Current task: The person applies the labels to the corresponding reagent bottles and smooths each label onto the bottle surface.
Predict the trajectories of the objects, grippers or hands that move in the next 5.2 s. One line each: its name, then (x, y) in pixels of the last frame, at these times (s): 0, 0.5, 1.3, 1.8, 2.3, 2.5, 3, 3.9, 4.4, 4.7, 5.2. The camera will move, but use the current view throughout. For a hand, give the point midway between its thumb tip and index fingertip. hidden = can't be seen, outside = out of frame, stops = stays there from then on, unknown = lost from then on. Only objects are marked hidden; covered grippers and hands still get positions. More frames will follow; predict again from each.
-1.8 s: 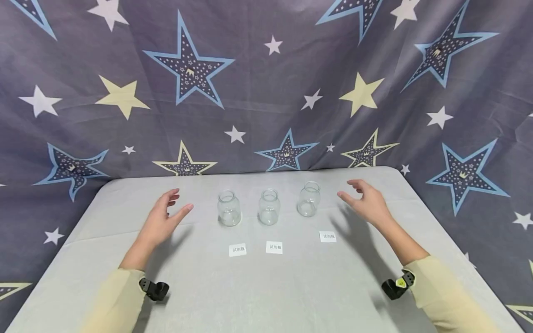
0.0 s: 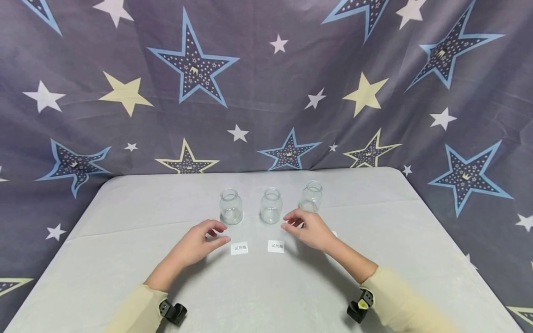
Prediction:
white label with handwritten characters: (239, 248) (239, 248) (239, 249) (239, 249) (239, 246) (239, 244) (241, 235) (241, 241) (242, 241) (243, 239) (246, 238)
left hand: (223, 234) (230, 241) (230, 247) (227, 249) (226, 246) (225, 244) (228, 240) (237, 242) stops
right hand: (278, 223) (261, 231) (239, 244) (239, 247) (239, 247) (239, 244) (242, 234) (238, 241) (238, 240) (242, 239) (247, 235)

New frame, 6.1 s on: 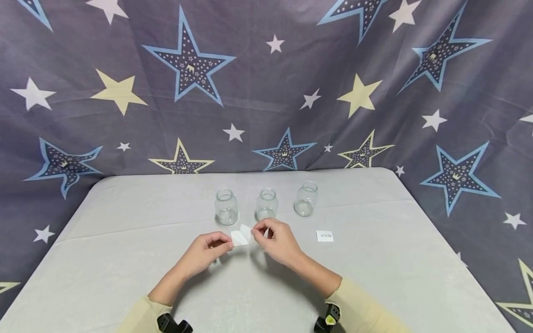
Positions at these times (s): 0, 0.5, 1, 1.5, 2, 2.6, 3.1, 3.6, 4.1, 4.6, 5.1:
white label backing paper: (238, 239) (238, 240) (235, 249) (232, 252) stops
left hand: (228, 245) (226, 245) (223, 253) (218, 257) (219, 253) (231, 239) (238, 236) (237, 233) (236, 234) (233, 235) (231, 235)
right hand: (249, 231) (253, 229) (259, 227) (259, 226) (259, 227) (255, 229) (250, 231) (245, 238) (242, 241) (250, 230) (247, 230)

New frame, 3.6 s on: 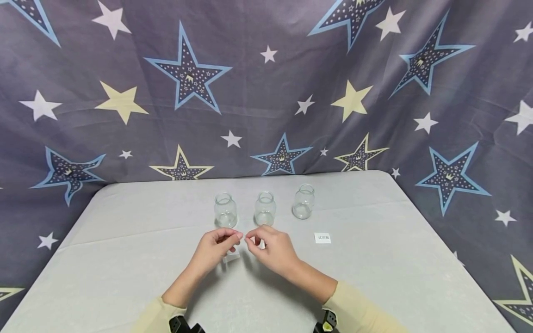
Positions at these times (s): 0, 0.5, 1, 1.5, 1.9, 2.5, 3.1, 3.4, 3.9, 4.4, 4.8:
white label with handwritten characters: (245, 234) (246, 232) (244, 234) (242, 233) (237, 231) (232, 226) (231, 224) (229, 223) stops
left hand: (236, 234) (234, 235) (231, 236) (230, 237) (226, 234) (220, 230) (219, 227) (218, 226) stops
right hand: (243, 239) (240, 242) (248, 232) (245, 231) (240, 231) (235, 226) (234, 222) (232, 222) stops

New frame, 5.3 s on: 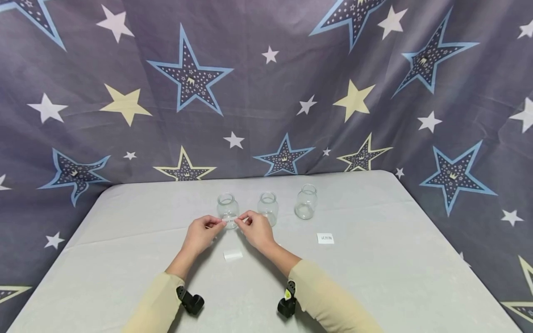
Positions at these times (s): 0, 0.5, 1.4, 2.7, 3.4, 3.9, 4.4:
left hand: (218, 224) (215, 220) (215, 212) (215, 214) (215, 212) (215, 216) (215, 217)

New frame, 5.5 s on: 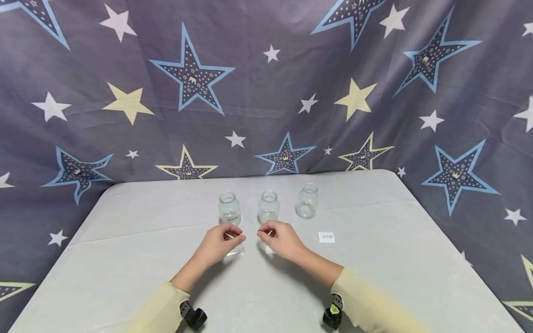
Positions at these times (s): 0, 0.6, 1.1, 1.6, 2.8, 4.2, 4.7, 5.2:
left hand: (238, 234) (251, 242) (257, 243) (263, 247) stops
right hand: (253, 232) (267, 236) (273, 240) (275, 247) stops

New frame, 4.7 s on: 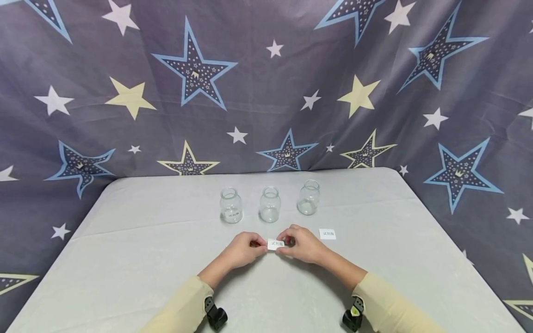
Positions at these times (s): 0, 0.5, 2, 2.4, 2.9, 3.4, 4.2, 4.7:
white label with handwritten characters: (276, 244) (276, 242) (274, 238) (275, 236) (276, 234) (283, 226) stops
right hand: (272, 246) (272, 243) (270, 238) (273, 236) (277, 232) (286, 223) stops

